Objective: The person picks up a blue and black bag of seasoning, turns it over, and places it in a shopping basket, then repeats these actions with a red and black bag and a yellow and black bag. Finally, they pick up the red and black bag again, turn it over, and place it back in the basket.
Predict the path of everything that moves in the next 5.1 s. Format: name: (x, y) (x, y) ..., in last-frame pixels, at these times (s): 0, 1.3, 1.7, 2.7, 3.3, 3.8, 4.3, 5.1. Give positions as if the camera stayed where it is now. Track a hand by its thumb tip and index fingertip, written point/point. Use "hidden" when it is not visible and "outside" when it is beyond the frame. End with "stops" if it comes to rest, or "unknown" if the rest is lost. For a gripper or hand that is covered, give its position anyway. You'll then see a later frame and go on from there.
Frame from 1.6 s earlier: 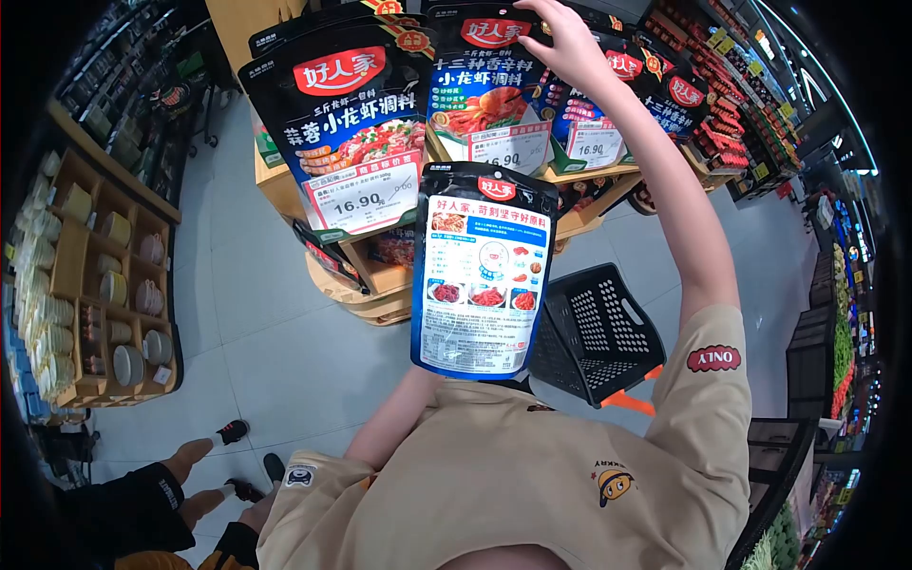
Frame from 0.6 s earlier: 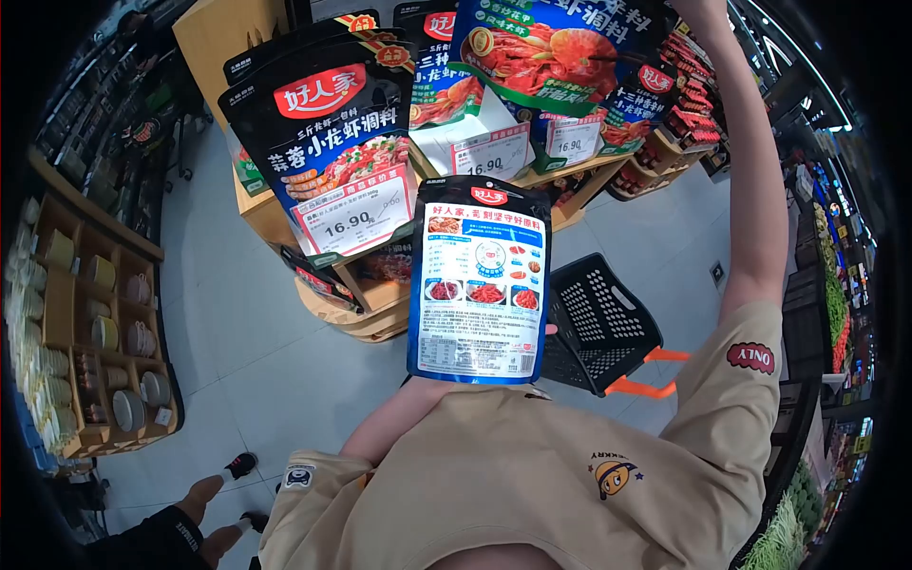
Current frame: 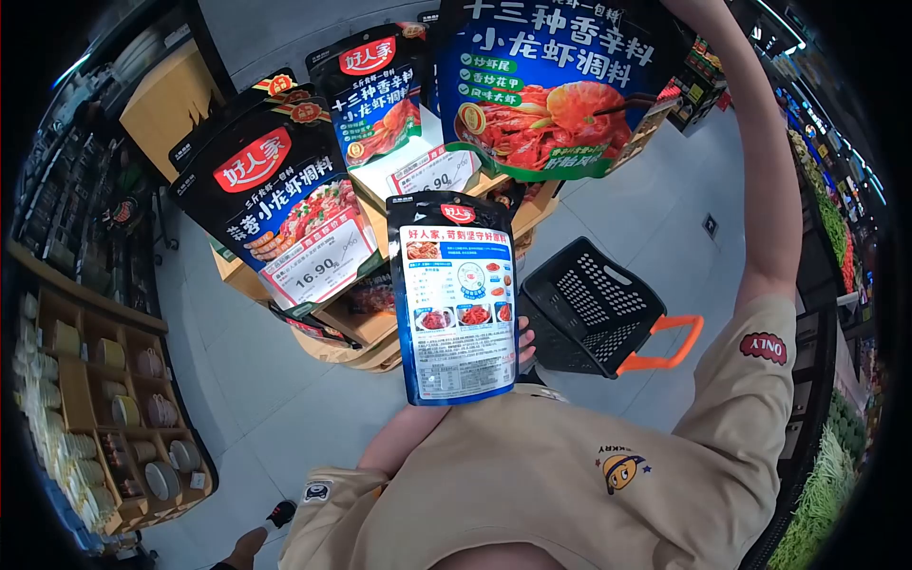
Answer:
blue and black seasoning bag: (455, 299) (477, 314) (444, 325) (456, 324) (447, 328) (465, 331) (612, 214) hidden
blue and black thirteen-spice bag with green bottom: (549, 71) (618, 177) (563, 286) (653, 297) (528, 313) (552, 335) (617, 267) (589, 306)
left hand: (457, 305)/(517, 303) (485, 316)/(539, 320) (475, 315)/(526, 312) (461, 327)/(516, 329) (480, 314)/(530, 314) (517, 327)/(556, 332) (493, 320)/(498, 328) (457, 411)/(456, 419)
right hand: outside (656, 137)/(652, 121) (604, 258)/(599, 240) (650, 249)/(651, 231) (546, 224)/(550, 221) (575, 256)/(577, 258) (633, 249)/(638, 247) (599, 312)/(601, 314)

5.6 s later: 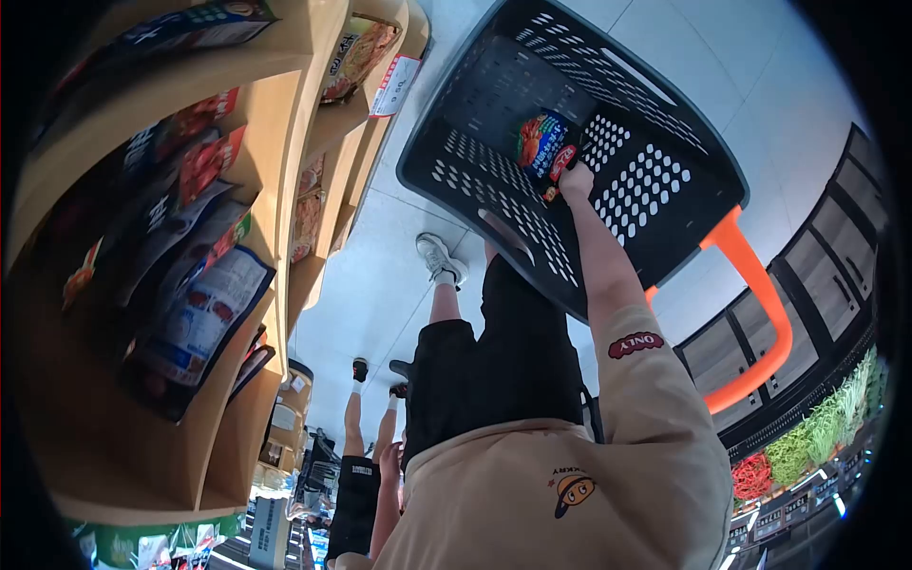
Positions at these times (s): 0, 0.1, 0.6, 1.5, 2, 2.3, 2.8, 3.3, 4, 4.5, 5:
left hand: (395, 445)/(401, 441) (393, 442)/(399, 438) (390, 429)/(396, 425) (343, 400)/(348, 390) (309, 387)/(311, 375) (313, 388)/(314, 376) (296, 420)/(293, 407) (270, 481)/(264, 468) (266, 545)/(250, 536) outside outside
right hand: (564, 168)/(572, 169) (560, 167)/(566, 167) (561, 186)/(558, 194) (272, 413)/(268, 402) unknown

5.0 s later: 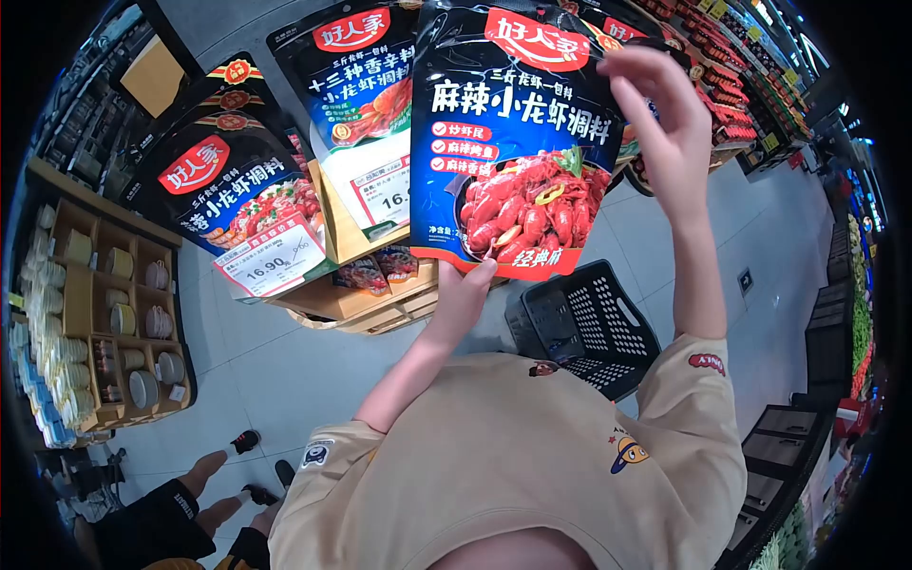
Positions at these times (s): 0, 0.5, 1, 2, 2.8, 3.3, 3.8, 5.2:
red, blue and black spicy seasoning bag: (516, 140) (594, 190) (568, 201) (540, 209) (526, 211) (516, 218) (516, 226) (622, 320)
left hand: (493, 259)/(471, 210) (535, 275)/(545, 226) (486, 267)/(484, 231) (500, 297)/(498, 274) unknown
right hand: (614, 91)/(613, 64) (570, 286)/(586, 215) (606, 287)/(581, 252) unknown

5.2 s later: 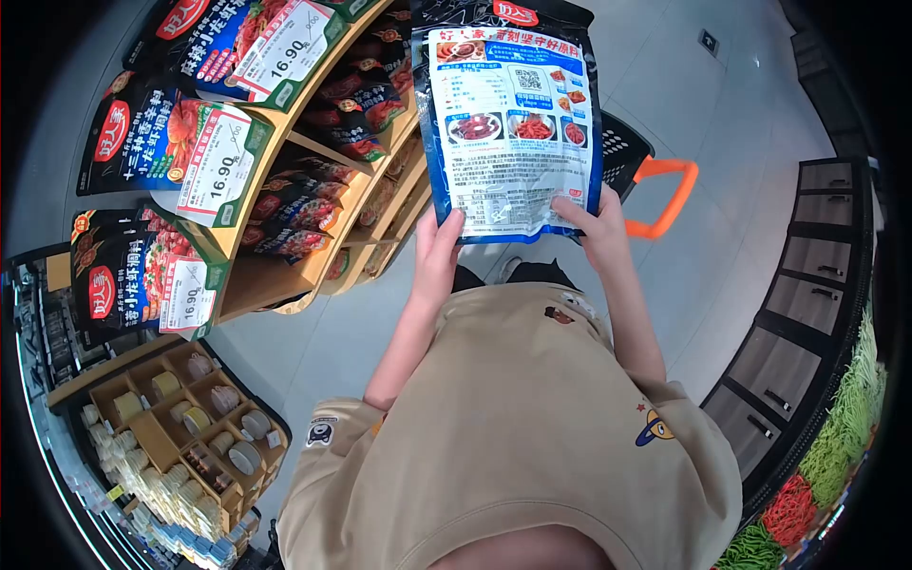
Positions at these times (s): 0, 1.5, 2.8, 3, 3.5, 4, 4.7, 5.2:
red, blue and black spicy seasoning bag: (510, 117) (620, 166) (538, 111) (535, 129) (530, 168) (529, 176) stops
left hand: (456, 211)/(472, 190) (564, 226)/(571, 216) (537, 115)/(531, 119) (529, 127)/(523, 132) (527, 172)/(523, 176) (531, 172)/(532, 174) (439, 240)/(437, 234) (401, 298)/(407, 299)
right hand: (557, 204)/(554, 179) (640, 259)/(639, 238) (670, 186)/(683, 184) (669, 188)/(674, 189) (671, 198)/(690, 201) (667, 186)/(681, 184) (667, 193)/(673, 187) (580, 59)/(597, 31)

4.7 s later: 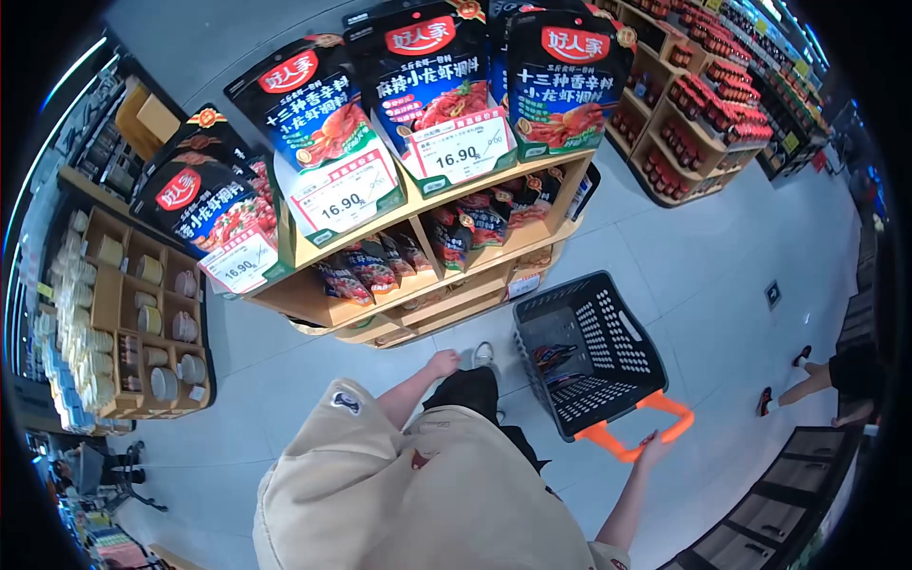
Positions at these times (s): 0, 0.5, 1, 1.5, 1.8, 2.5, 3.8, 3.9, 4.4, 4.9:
thirteen-spice bag with yellow corner badge: (566, 83) (566, 83) (566, 83) (566, 65) (542, 22) (451, 154) (450, 225) (450, 225) (444, 232) (442, 233)
left hand: (455, 366)/(457, 360) (394, 387)/(398, 391) (383, 352)/(388, 352) (374, 359)/(378, 359) (402, 325)/(406, 321) (383, 201)/(398, 193) (379, 260)/(420, 253) (372, 253)/(419, 247) (363, 257)/(411, 245) (358, 258)/(405, 244)
right hand: (656, 432)/(664, 428) (657, 306)/(684, 289) (610, 79)/(618, 75) (599, 57)/(600, 52) (582, 11)/(586, 14) (479, 135)/(476, 138) (486, 235)/(484, 225) (485, 237)/(482, 227) (483, 243)/(479, 237) (486, 238)/(478, 237)

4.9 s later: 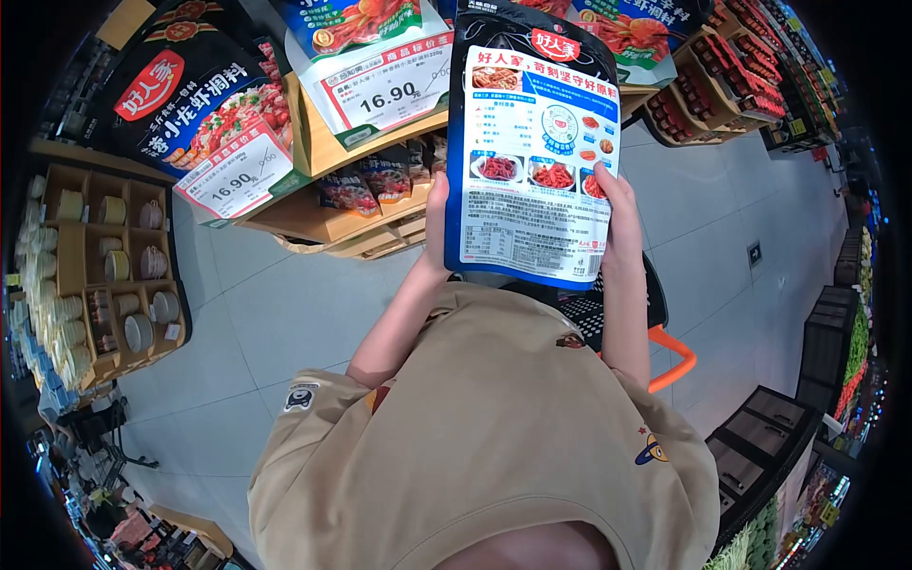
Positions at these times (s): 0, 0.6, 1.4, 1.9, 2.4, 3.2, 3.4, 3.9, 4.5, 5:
thirteen-spice bag with yellow corner badge: (533, 147) (533, 149) (540, 154) (549, 162) (562, 194) (613, 294) (620, 304) (628, 289) (609, 283) (600, 274)
left hand: (435, 167)/(491, 155) (435, 171)/(489, 158) (443, 176)/(489, 160) (457, 181)/(506, 171) (530, 225)/(531, 223) (567, 282)/(580, 276) (577, 288)/(594, 285) (486, 291)/(488, 284) (423, 381)/(426, 378) (438, 352)/(440, 352)
right hand: (599, 166)/(579, 160) (606, 166)/(580, 160) (613, 172)/(588, 162) (620, 182)/(599, 170) (617, 217)/(602, 212) (659, 307)/(655, 296) (667, 312)/(660, 310) (640, 293)/(638, 289) (621, 289)/(618, 287) (604, 289)/(602, 288)

